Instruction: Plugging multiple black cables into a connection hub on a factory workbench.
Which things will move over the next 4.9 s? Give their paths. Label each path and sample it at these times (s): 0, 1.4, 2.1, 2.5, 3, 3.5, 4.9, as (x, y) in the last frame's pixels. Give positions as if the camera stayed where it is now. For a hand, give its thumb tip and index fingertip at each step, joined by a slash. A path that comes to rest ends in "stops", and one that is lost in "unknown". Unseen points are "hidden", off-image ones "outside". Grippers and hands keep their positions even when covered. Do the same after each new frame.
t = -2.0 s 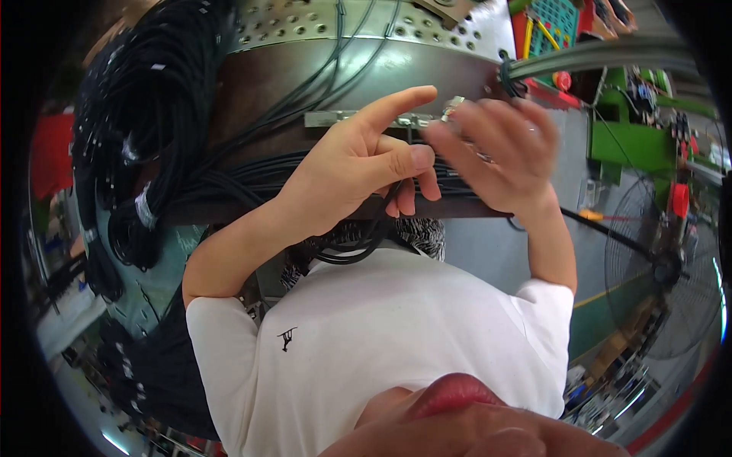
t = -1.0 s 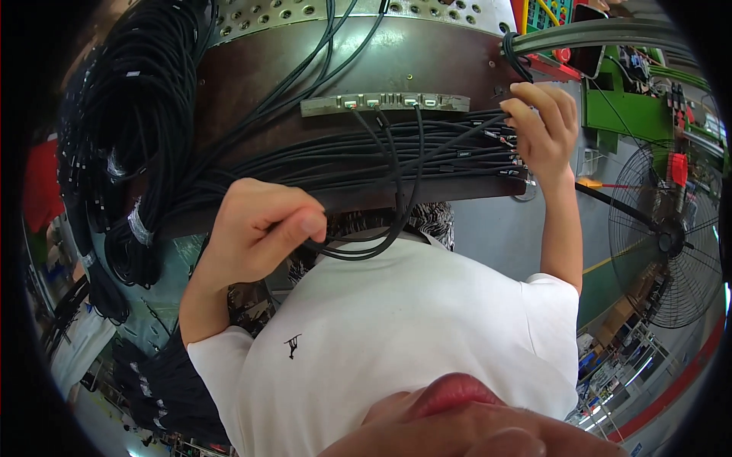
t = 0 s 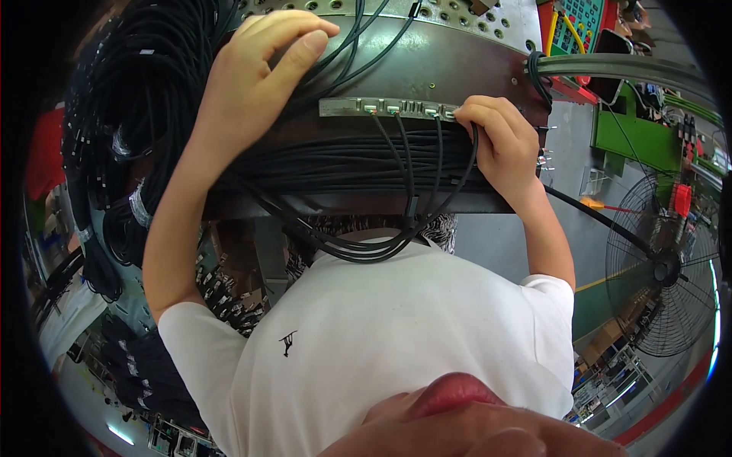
small bunch of black cables: (372, 250) (357, 256) (347, 257) (346, 152) (329, 91) stops
small bunch of black cables: (326, 75) (364, 100) hidden hidden hidden hidden hidden
left hand: (322, 41)/(324, 30) outside/(414, 14) (260, 114)/(287, 138) outside/(388, 19) outside outside (258, 209)/(254, 195)
right hand: (470, 123)/(465, 112) outside (409, 127)/(417, 100) outside outside outside (474, 202)/(479, 187)

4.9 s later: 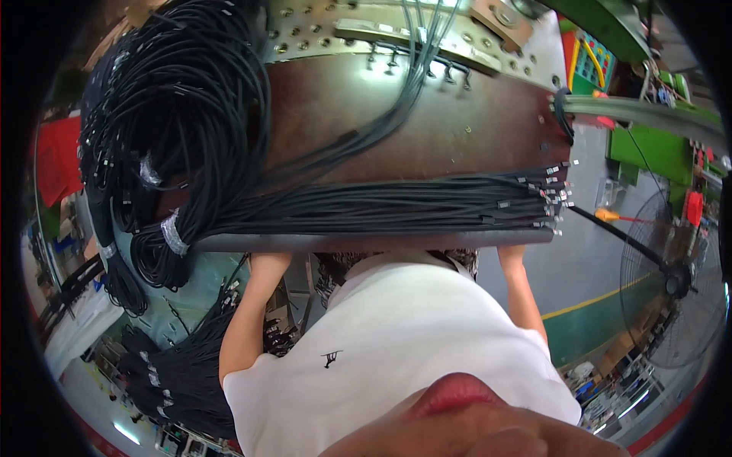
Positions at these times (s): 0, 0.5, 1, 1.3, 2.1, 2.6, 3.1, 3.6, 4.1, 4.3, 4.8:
slotted metal connector fixture bar: (419, 42) (419, 42) (419, 42) (419, 42) (419, 42) (419, 42) (419, 42) (416, 54) (433, 152) stops
small bunch of black cables: hidden hidden hidden hidden hidden hidden (561, 198) (432, 238) (410, 264) (406, 289) (389, 292)
large tied bundle of black cables: (355, 207) (355, 207) (355, 207) (355, 207) (370, 170) (397, 166) (336, 185) stops
black plastic branched molding runner: (419, 61) (419, 61) (419, 61) (419, 61) (516, 96) (554, 140) hidden hidden hidden hidden hidden
left hand: (288, 232)/(283, 218) (288, 234)/(286, 218) (453, 175)/(467, 126) (371, 227)/(361, 223) (255, 196)/(258, 167) (247, 183)/(245, 172) (571, 221)/(548, 209) (450, 186)/(473, 178) (422, 181)/(440, 195) (417, 208)/(436, 228) (390, 207)/(427, 244)
right hand: (495, 223)/(500, 209) (506, 216)/(508, 206) (531, 142)/(548, 135) (590, 164)/(595, 162) (539, 133)/(544, 123) (567, 160)/(576, 144) (493, 230)/(499, 221) (448, 69)/(448, 45) (454, 173)/(451, 160) (445, 174)/(442, 168) (429, 138)/(425, 127)

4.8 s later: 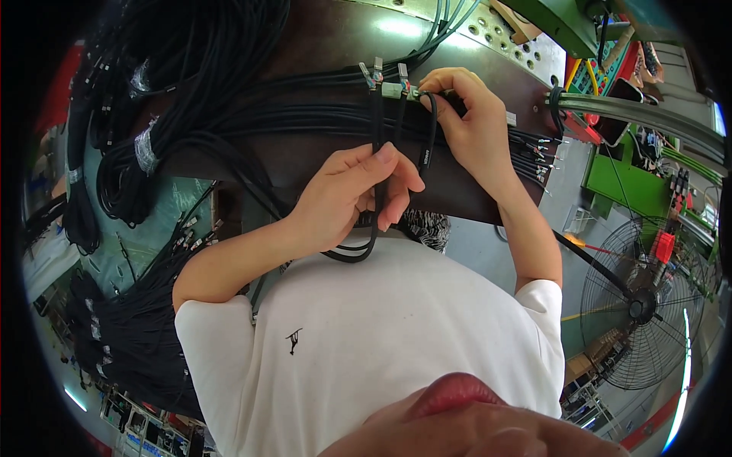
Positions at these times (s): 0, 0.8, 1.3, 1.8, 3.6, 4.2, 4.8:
slotted metal connector fixture bar: hidden hidden hidden hidden hidden outside (430, 16)
small bunch of black cables: (343, 75) (343, 75) (343, 75) (343, 75) (420, 55) (413, 105) (346, 174)
small bunch of black cables: (360, 246) (371, 255) (377, 248) (399, 244) (393, 235) stops
left hand: (385, 139)/(414, 190) (408, 154)/(434, 200) (411, 153)/(434, 208) (451, 168)/(468, 184) outside/(493, 17) (462, 40)/(478, 64) (375, 170)/(353, 219)
right hand: (430, 98)/(428, 87) (444, 119)/(442, 106) (445, 117)/(443, 101) (475, 117)/(478, 107) outside outside (456, 28)/(462, 14)

